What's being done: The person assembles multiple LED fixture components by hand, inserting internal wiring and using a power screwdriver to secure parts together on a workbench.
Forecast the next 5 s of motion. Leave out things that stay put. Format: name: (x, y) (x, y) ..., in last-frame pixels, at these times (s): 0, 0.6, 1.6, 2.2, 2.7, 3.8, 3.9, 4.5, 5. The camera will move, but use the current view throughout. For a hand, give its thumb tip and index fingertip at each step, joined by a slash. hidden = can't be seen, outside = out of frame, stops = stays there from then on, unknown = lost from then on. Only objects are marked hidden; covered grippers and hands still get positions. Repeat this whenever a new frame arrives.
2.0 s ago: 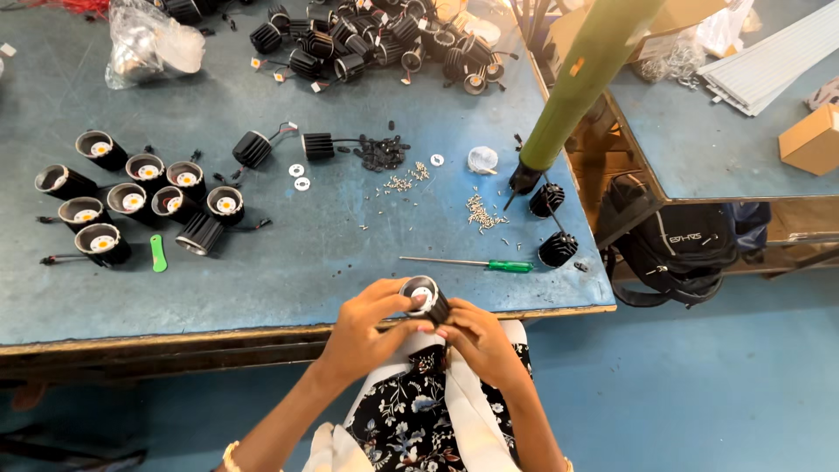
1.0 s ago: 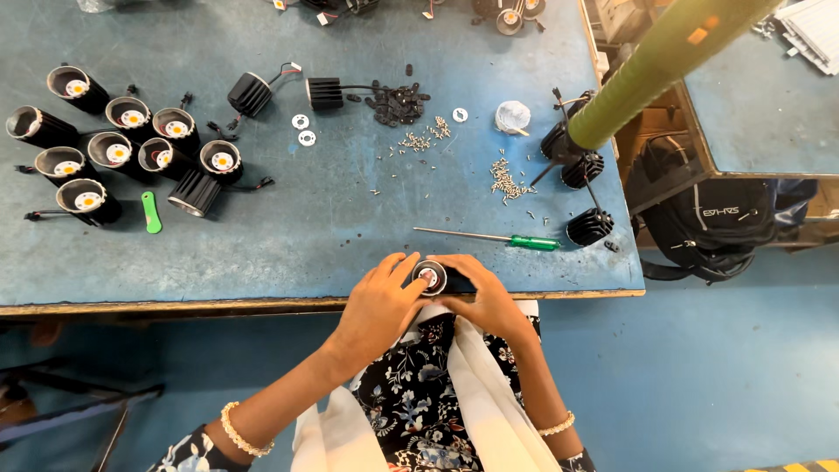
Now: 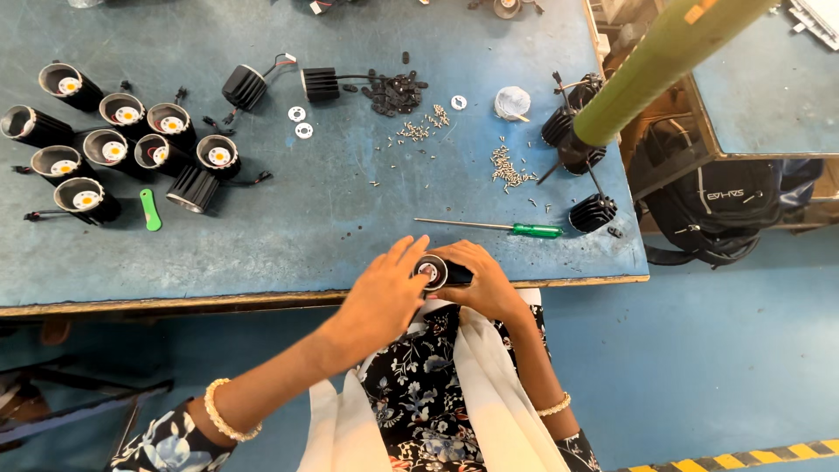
left hand: (418, 303)/(425, 273) (410, 296)/(425, 267) (394, 303)/(426, 278) (392, 301)/(428, 269) (403, 301)/(422, 273) (415, 297)/(419, 278) (417, 293)/(421, 272) (418, 294)/(421, 269) (412, 300)/(428, 268)
right hand: (431, 299)/(427, 258) (432, 298)/(427, 258) (432, 302)/(427, 262) (431, 302)/(430, 263) (435, 300)/(429, 262) (444, 297)/(425, 256) (444, 292)/(424, 255) (438, 297)/(423, 257) (461, 203)/(454, 194)

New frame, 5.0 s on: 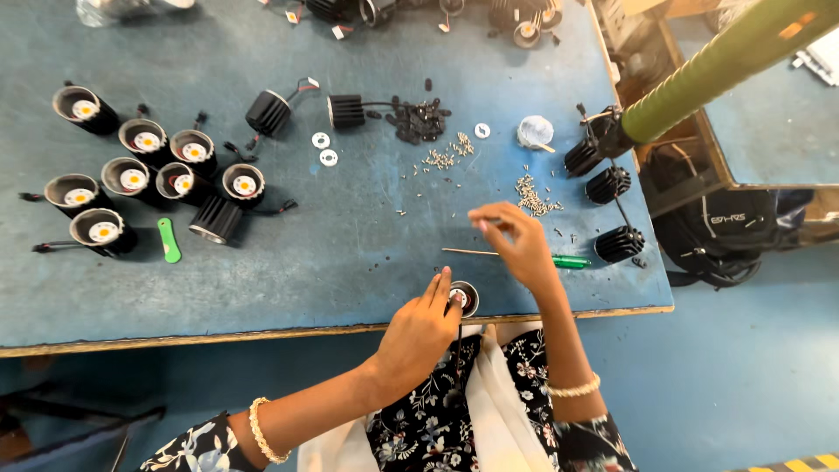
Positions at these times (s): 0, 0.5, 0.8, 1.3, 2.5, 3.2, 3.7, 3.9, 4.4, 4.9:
olive green power screwdriver: (728, 63) (728, 63) (728, 63) (728, 63) (728, 63) (803, 117) (733, 183) (677, 232) (611, 238) (596, 247)
left hand: (435, 325)/(452, 292) (441, 320)/(449, 299) (447, 317)/(445, 300) (453, 320)/(450, 298) (454, 316)/(450, 295) (452, 317)/(449, 297) (443, 315)/(451, 293) stops
right hand: (483, 226)/(474, 217) (461, 187)/(464, 184) (507, 240)/(503, 227) (566, 227)/(565, 222) (580, 198)/(588, 199) (637, 258)/(633, 164) (754, 217)/(666, 174) (669, 265)/(612, 218) (595, 271)/(562, 222) (573, 286)/(547, 233)

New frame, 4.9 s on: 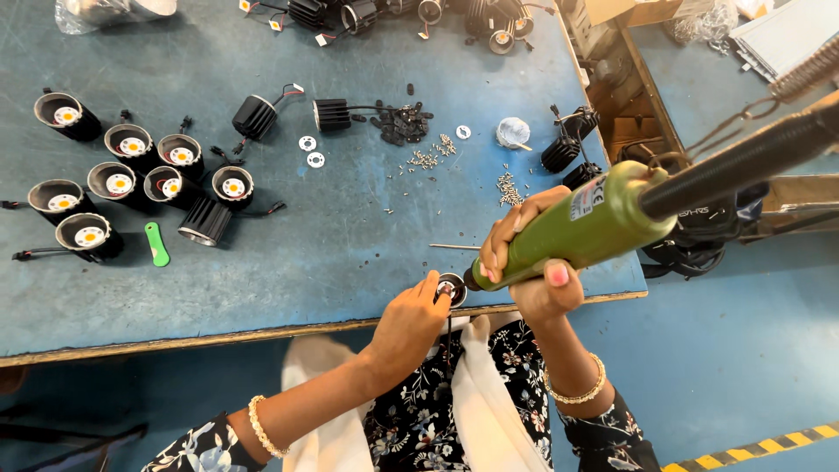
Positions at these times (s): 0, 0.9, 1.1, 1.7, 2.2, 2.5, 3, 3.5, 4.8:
olive green power screwdriver: (573, 229) (723, 235) (732, 246) (789, 258) (782, 244) outside outside outside (619, 235)
left hand: (430, 314)/(441, 292) (443, 299)/(437, 280) (447, 296)/(445, 269) (407, 189)/(397, 185) (411, 206)/(408, 199) (457, 286)/(445, 279) (475, 307)/(463, 291) (482, 311)/(464, 295) (449, 278)/(440, 269)
right hand: (553, 267)/(528, 223) (666, 240)/(596, 201) (678, 246)/(607, 207) (699, 252)/(631, 207) (702, 247)/(631, 206) (760, 245)/(647, 203) (764, 277)/(649, 216) (752, 282)/(640, 223) (559, 231)/(526, 190)

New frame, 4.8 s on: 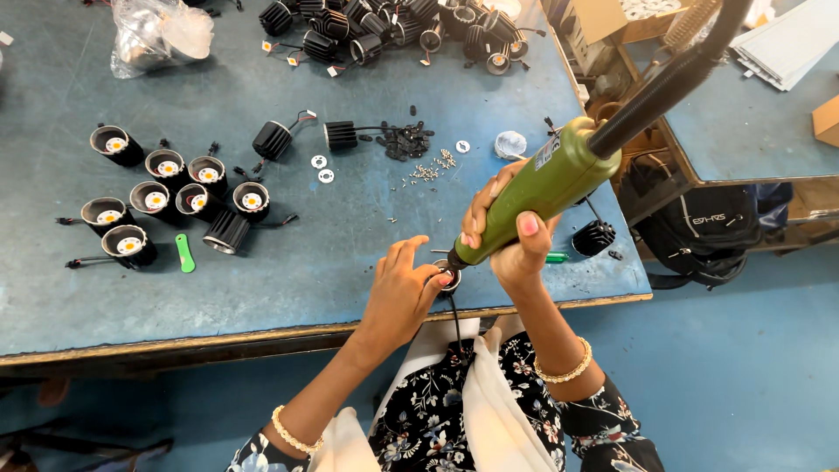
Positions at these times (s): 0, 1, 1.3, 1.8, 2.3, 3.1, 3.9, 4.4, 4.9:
black cylindrical LED housing with cable: (446, 277) (446, 293) (440, 294) (443, 294) (446, 294) (452, 293) (447, 292) (446, 279) (441, 288)
olive green power screwdriver: (531, 197) (564, 181) (599, 177) (574, 192) (581, 190) (570, 167) (551, 166) (574, 167) (621, 152)
left hand: (448, 278)/(441, 273) (462, 320)/(445, 267) (449, 317)/(443, 268) (446, 319)/(442, 293) (442, 319)/(441, 297) (433, 321)/(442, 297) (449, 318)/(447, 300) (458, 300)/(448, 285) (460, 306)/(441, 269)
right hand: (525, 218)/(503, 188) (583, 209)/(536, 185) (653, 210)/(578, 190) (661, 217)/(581, 194) (653, 215)/(577, 199) (642, 211)/(574, 193) (639, 218)/(572, 195) (639, 202)/(576, 187) (643, 223)/(646, 208)

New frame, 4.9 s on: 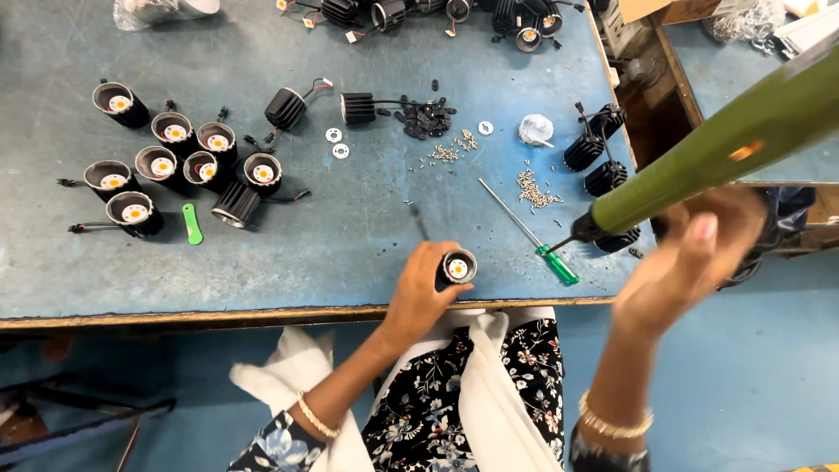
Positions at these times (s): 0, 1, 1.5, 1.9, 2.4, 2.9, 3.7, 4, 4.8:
black cylindrical LED housing with cable: (455, 269) (466, 282) (465, 280) (462, 281) (463, 281) (460, 282) (455, 282) stops
olive green power screwdriver: (721, 147) (629, 79) (629, 79) (629, 79) (629, 79) (629, 79) (630, 124) (605, 159) (563, 193)
left hand: (471, 288)/(455, 248) (472, 302)/(464, 268) (448, 302)/(462, 281) (445, 300)/(457, 284) (446, 301)/(458, 283) (443, 301)/(453, 277) (447, 307)/(453, 282) stops
right hand: (689, 220)/(690, 203) (472, 282)/(473, 279) (476, 282)/(471, 277) (470, 277)/(470, 277) (471, 276)/(472, 275) (465, 281)/(467, 278) (631, 106)/(635, 99) (685, 192)/(597, 168) (615, 239)/(535, 204)

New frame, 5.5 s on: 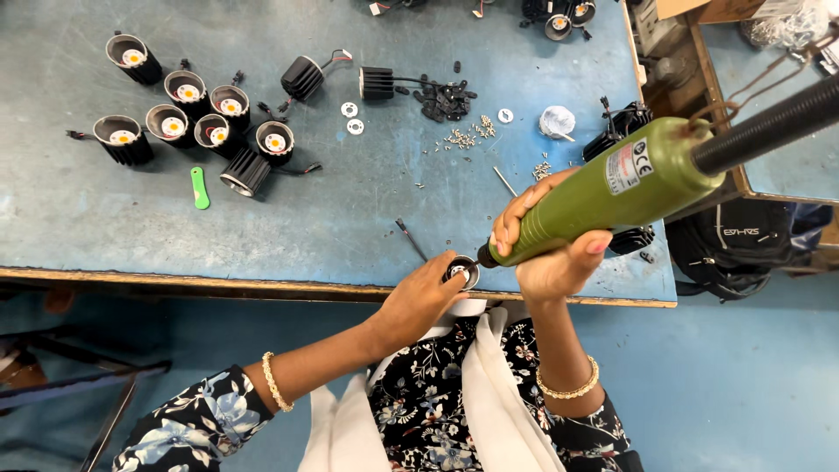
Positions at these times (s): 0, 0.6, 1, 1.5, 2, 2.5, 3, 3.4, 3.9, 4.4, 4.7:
olive green power screwdriver: (596, 197) (595, 204) (585, 215) (599, 222) (588, 214) (607, 219) (618, 218) (619, 216) (615, 213) (622, 215) (614, 225)
left hand: (464, 298)/(460, 276) (462, 299)/(458, 281) (464, 300)/(459, 282) (464, 302)/(457, 285) (463, 301)/(457, 283) (461, 302)/(457, 283) (461, 301)/(457, 282) (462, 301)/(458, 280) (460, 302)/(456, 280) (471, 307)/(458, 253) (469, 307)/(463, 262)
right hand: (609, 253)/(543, 198) (595, 243)/(531, 195) (576, 246)/(514, 198) (576, 242)/(509, 201) (560, 232)/(496, 206) (577, 242)/(511, 203) (584, 240)/(515, 200) (584, 235)/(513, 199) (584, 229)/(509, 198) (604, 237)/(517, 200) (598, 250)/(514, 213)

